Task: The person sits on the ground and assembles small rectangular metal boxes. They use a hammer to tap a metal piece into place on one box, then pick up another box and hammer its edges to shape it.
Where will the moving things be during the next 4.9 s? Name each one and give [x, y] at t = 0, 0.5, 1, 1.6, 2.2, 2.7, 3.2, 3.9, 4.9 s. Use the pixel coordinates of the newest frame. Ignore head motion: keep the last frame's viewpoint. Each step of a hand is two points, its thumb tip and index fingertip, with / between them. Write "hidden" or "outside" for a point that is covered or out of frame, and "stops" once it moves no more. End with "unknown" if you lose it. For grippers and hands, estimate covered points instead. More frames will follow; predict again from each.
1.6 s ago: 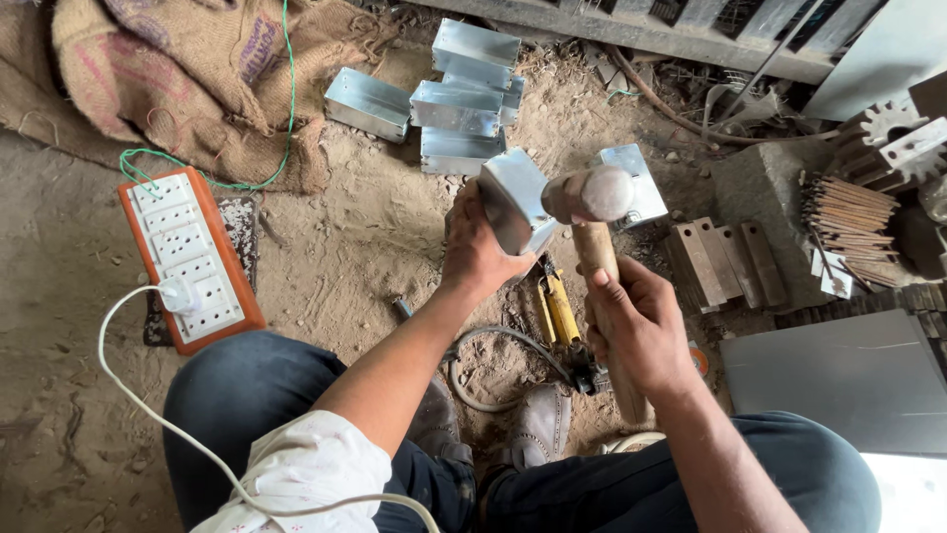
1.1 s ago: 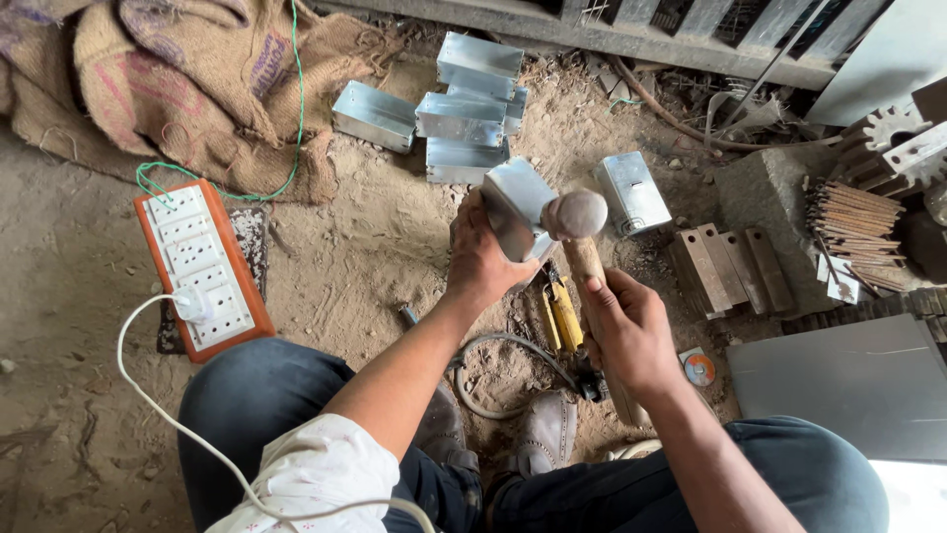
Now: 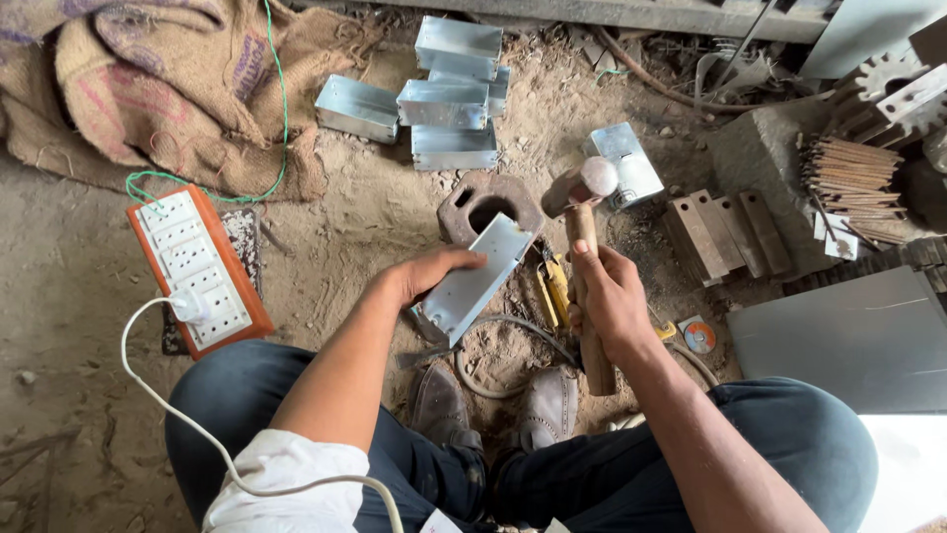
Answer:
hammer with wooden handle: [583, 244] [562, 250] [560, 245] [538, 245] [536, 238] [623, 216] [624, 218] [622, 223] [579, 250]
rectangular sheet-metal box: [473, 280] [477, 282] [477, 282] [474, 285] [473, 284] [469, 193] [451, 158] [473, 214] [483, 209]
left hand: [486, 259]/[488, 262] [487, 263]/[480, 252] [486, 261]/[485, 256] [488, 261]/[490, 263] [486, 261]/[491, 264] [461, 191]/[454, 159] [438, 163]/[420, 135] [475, 209]/[435, 215] [508, 172]/[500, 178]
right hand: [582, 242]/[568, 258] [555, 251]/[553, 263] [553, 247]/[547, 265] [536, 237]/[536, 268] [541, 230]/[537, 263] [623, 215]/[604, 242] [624, 219]/[607, 245] [621, 220]/[608, 250] [577, 248]/[568, 274]

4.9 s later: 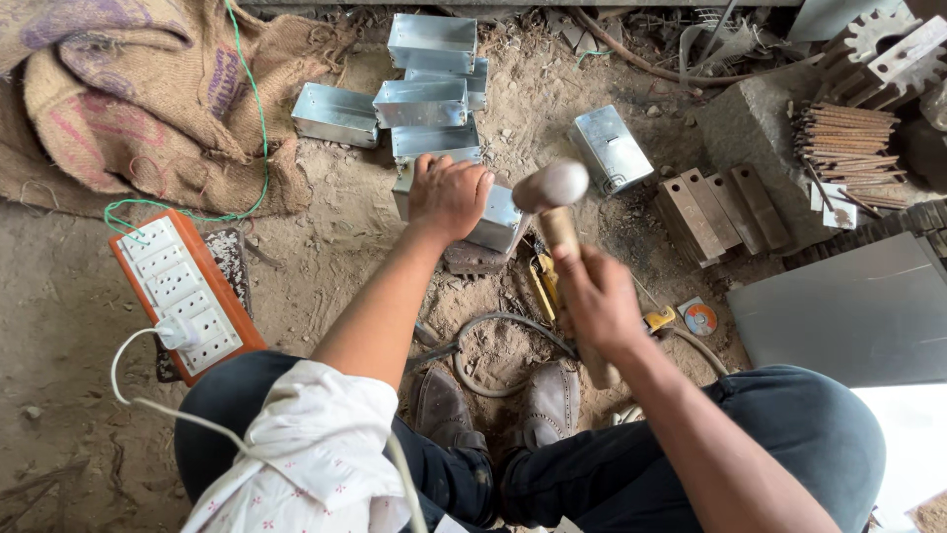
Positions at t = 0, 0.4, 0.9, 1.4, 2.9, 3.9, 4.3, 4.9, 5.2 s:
hammer with wooden handle: [564, 249] [554, 239] [553, 232] [605, 219] [553, 254] [540, 269] [558, 250] [590, 233] [545, 264]
rectangular sheet-metal box: [466, 212] [463, 208] [462, 205] [486, 183] [475, 196] [471, 196] [477, 200] [466, 231] [463, 229]
left hand: [488, 171]/[481, 178] [488, 174]/[480, 180] [492, 183]/[484, 180] [495, 243]/[479, 221] [506, 234]/[492, 253] [508, 238]/[491, 254] [493, 229]/[492, 232] [414, 185]/[431, 221] [408, 180]/[430, 197]
right hand: [561, 248]/[555, 273] [549, 233]/[549, 265] [545, 228]/[547, 257] [603, 220]/[587, 249] [534, 257]/[541, 277] [523, 275]/[530, 295] [552, 253]/[548, 277] [595, 237]/[579, 268] [548, 261]/[544, 289]

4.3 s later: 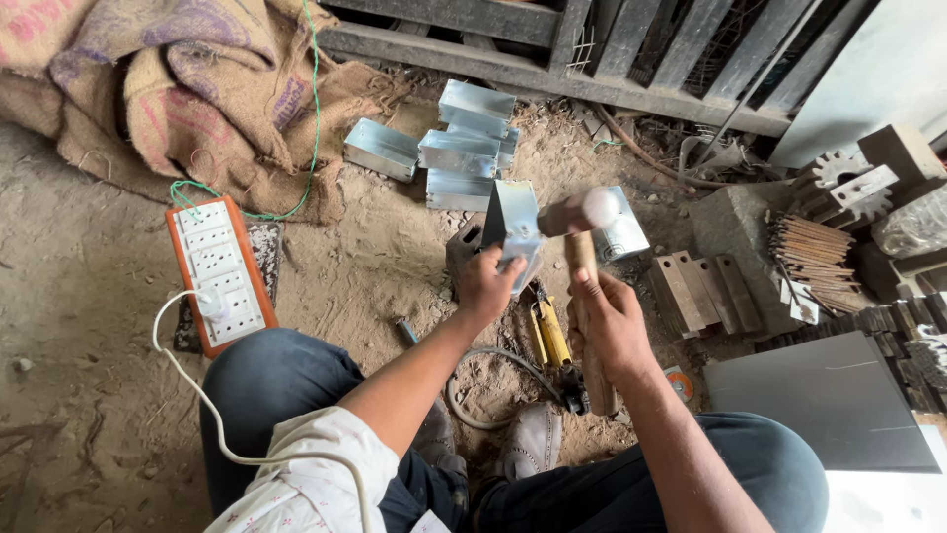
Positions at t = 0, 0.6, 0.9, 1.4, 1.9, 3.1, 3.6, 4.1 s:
hammer with wooden handle: [583, 272] [613, 261] [571, 282] [579, 271] [588, 270] [707, 253] [715, 261] [710, 261]
rectangular sheet-metal box: [512, 230] [500, 252] [495, 252] [499, 254] [501, 259] [568, 252] [551, 195] [547, 199]
left hand: [522, 256]/[519, 260] [464, 206]/[470, 239] [458, 202]/[471, 221] [464, 207]/[474, 232] [465, 221]/[467, 248] [558, 280]/[562, 253] [570, 255]/[563, 231] [563, 249]/[559, 215]
right hand: [579, 273]/[570, 295] [617, 263]/[599, 290] [575, 279]/[566, 304] [578, 272]/[570, 298] [583, 267]/[573, 293] [706, 251]/[677, 268] [717, 257]/[690, 276] [710, 261]/[684, 279]

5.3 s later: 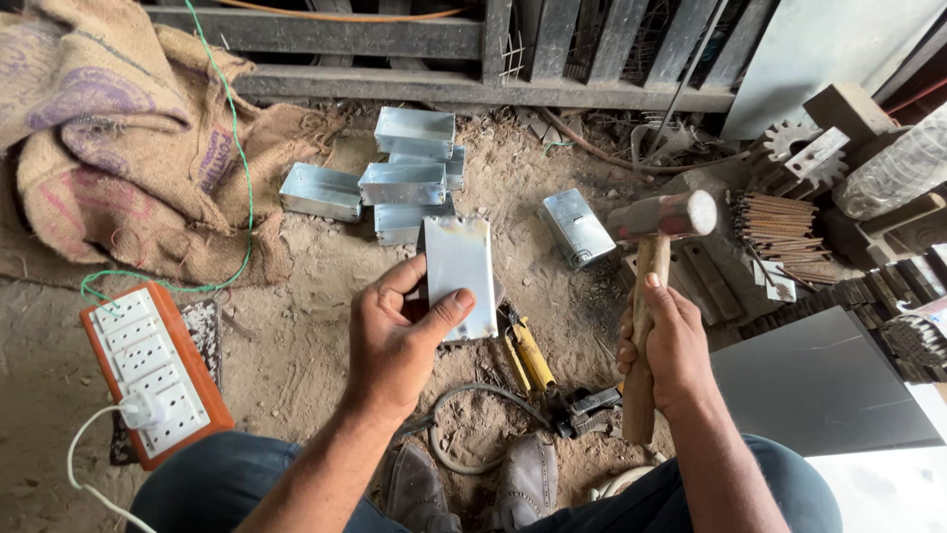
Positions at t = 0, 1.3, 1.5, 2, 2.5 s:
hammer with wooden handle: [651, 284] [631, 292] stops
rectangular sheet-metal box: [457, 278] [448, 292] [447, 294] [450, 295] [456, 270]
left hand: [466, 296]/[458, 258] [450, 300]/[450, 274] [449, 300]/[450, 276] [454, 302]/[455, 278] [470, 304]/[469, 271]
right hand: [652, 278]/[632, 303] [635, 283]/[615, 310] stops

